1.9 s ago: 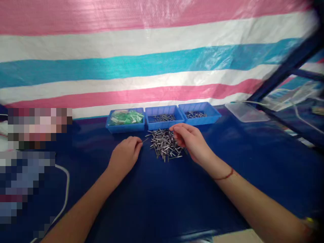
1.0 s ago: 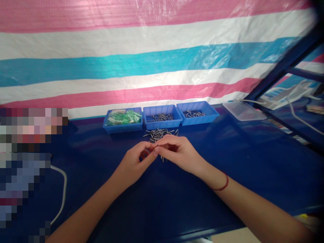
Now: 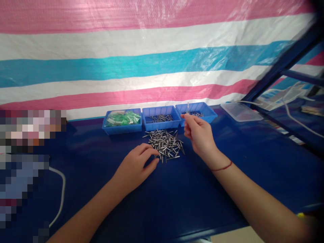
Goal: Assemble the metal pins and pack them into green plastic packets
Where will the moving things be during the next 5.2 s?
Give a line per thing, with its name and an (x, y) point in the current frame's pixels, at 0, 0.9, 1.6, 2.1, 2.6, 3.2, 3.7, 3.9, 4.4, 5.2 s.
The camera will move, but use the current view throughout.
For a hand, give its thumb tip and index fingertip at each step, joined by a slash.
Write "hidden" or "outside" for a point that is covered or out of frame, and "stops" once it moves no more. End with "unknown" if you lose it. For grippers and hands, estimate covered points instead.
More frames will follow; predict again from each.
metal pin: hidden (155, 153) (151, 143) (153, 144) (154, 146) (149, 147) hidden hidden hidden hidden
metal pin: hidden hidden hidden hidden hidden hidden hidden hidden (152, 153) (152, 144)
left hand: (157, 160)/(159, 157) (152, 157)/(156, 157) (144, 144)/(146, 144) (151, 147)/(152, 148) (155, 151)/(156, 149) (153, 150)/(150, 147) (151, 152)/(151, 148) (152, 156)/(151, 152) (149, 154)/(150, 154) (147, 146)/(149, 148)
right hand: (186, 114)/(182, 118) (175, 125)/(172, 129) (159, 146)/(156, 144) (158, 145)/(155, 144) (157, 149)/(155, 148) (155, 152)/(152, 154) (191, 112)/(187, 116) (182, 120)/(178, 123) (166, 134)/(164, 141) (163, 142)/(158, 142)

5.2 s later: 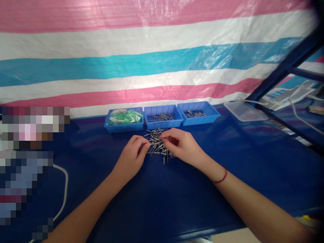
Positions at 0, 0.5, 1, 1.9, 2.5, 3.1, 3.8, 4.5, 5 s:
metal pin: hidden hidden hidden hidden (155, 153) (153, 150) (154, 146) stops
left hand: (148, 145)/(150, 147) (151, 145)/(152, 148) (156, 151)/(158, 146) (153, 148)/(153, 143) (150, 154)/(149, 155) (150, 150)/(149, 151) (153, 149)/(153, 147) (152, 147)/(155, 146) (153, 149)/(155, 149)
right hand: (165, 141)/(160, 140) (159, 146)/(158, 145) (159, 147)/(157, 145) (157, 146)/(155, 147) (187, 118)/(183, 120) (160, 144)/(159, 146) (157, 152)/(154, 154) (158, 149)/(156, 149) (158, 149)/(161, 152)

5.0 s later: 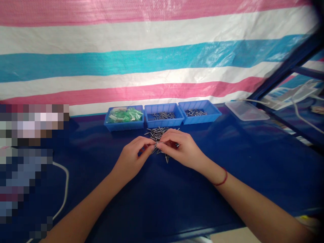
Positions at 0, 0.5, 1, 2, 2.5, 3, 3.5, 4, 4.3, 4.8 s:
metal pin: hidden hidden (154, 149) (155, 143) (156, 143) (157, 142) hidden hidden hidden hidden
metal pin: hidden hidden hidden (147, 166) (147, 166) (147, 166) (147, 166) (140, 155) (153, 149) (154, 145)
left hand: (153, 148)/(155, 147) (154, 153)/(154, 147) (150, 152)/(150, 151) (152, 146)/(153, 144) (151, 145)/(152, 144) (153, 148)/(154, 145) (140, 148)/(139, 145) (139, 153)/(138, 157) (151, 148)/(150, 151) (155, 148)/(151, 144)
right hand: (159, 147)/(161, 150) (202, 107)/(195, 111) (180, 122)/(178, 124) (158, 149)/(154, 150) (160, 147)/(156, 146) (162, 141)/(165, 147) (202, 110)/(196, 110) (174, 126)/(171, 130) (157, 151)/(154, 148) (156, 152)/(155, 148)

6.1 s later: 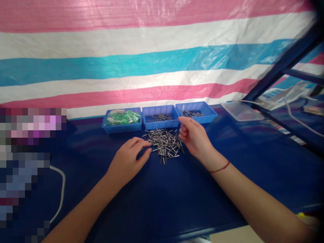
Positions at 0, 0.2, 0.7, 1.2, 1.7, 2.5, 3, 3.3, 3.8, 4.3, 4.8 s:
metal pin: (154, 151) (153, 151) (150, 147) (151, 144) (152, 143) (162, 134) hidden hidden hidden hidden hidden
metal pin: hidden hidden hidden hidden hidden hidden (149, 146) (150, 147) (152, 145) (151, 144) (155, 142)
left hand: (149, 150)/(151, 147) (149, 154)/(150, 151) (146, 147)/(146, 148) (149, 146)/(148, 142) (149, 147)/(149, 144) (149, 147)/(149, 141) (145, 149)/(144, 148) (143, 147)/(142, 148) (150, 149)/(150, 141) (149, 147)/(149, 145) (148, 146)/(149, 144)
right hand: (179, 119)/(182, 124) (192, 114)/(191, 117) (155, 149)/(154, 151) (154, 147)/(153, 150) (154, 147)/(153, 149) (164, 133)/(165, 141) (191, 116)/(188, 115) (161, 139)/(160, 142) (155, 149)/(153, 150) (155, 149)/(152, 149) (157, 145)/(154, 145)

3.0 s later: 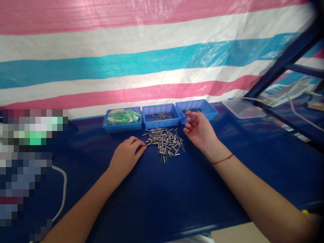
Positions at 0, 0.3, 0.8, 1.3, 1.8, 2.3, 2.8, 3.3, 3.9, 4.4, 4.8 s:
metal pin: (149, 145) (150, 146) (151, 144) (151, 143) (154, 141) (173, 117) hidden hidden hidden hidden hidden
metal pin: hidden hidden hidden (154, 160) (154, 160) (154, 160) (155, 157) (152, 144) (150, 144) hidden hidden
left hand: (145, 148)/(145, 147) (143, 146)/(142, 147) (149, 148)/(150, 140) (149, 145)/(149, 144) (148, 145)/(148, 143) (149, 150)/(150, 142) (152, 155)/(152, 158) (153, 145)/(153, 151) (154, 148)/(151, 147) (159, 159)/(163, 156) (160, 163)/(162, 159)
right hand: (191, 114)/(187, 113) (161, 138)/(159, 140) (155, 147)/(153, 148) (154, 148)/(152, 147) (156, 144)/(154, 144) (180, 117)/(178, 121) (176, 122)/(173, 122) (155, 147)/(154, 146) (158, 145)/(154, 146) (189, 111)/(187, 111) (178, 120)/(175, 121)

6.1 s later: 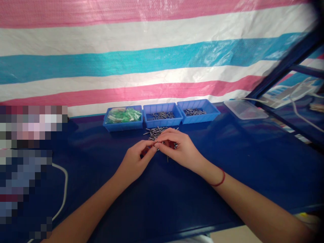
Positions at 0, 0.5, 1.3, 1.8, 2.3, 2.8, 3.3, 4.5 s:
metal pin: (155, 143) (157, 134) hidden hidden hidden hidden hidden hidden
left hand: (157, 149)/(158, 146) (155, 149)/(152, 138) (153, 152)/(153, 154) (152, 148)/(153, 145) (151, 147)/(151, 144) (151, 147)/(151, 146) (152, 147)/(152, 142) (146, 142)/(148, 143)
right hand: (157, 145)/(155, 146) (164, 137)/(161, 140) (173, 125)/(171, 131) (158, 150)/(158, 153) (157, 149)/(155, 151) (160, 146)/(157, 145) (166, 140)/(168, 150) (163, 140)/(159, 138)

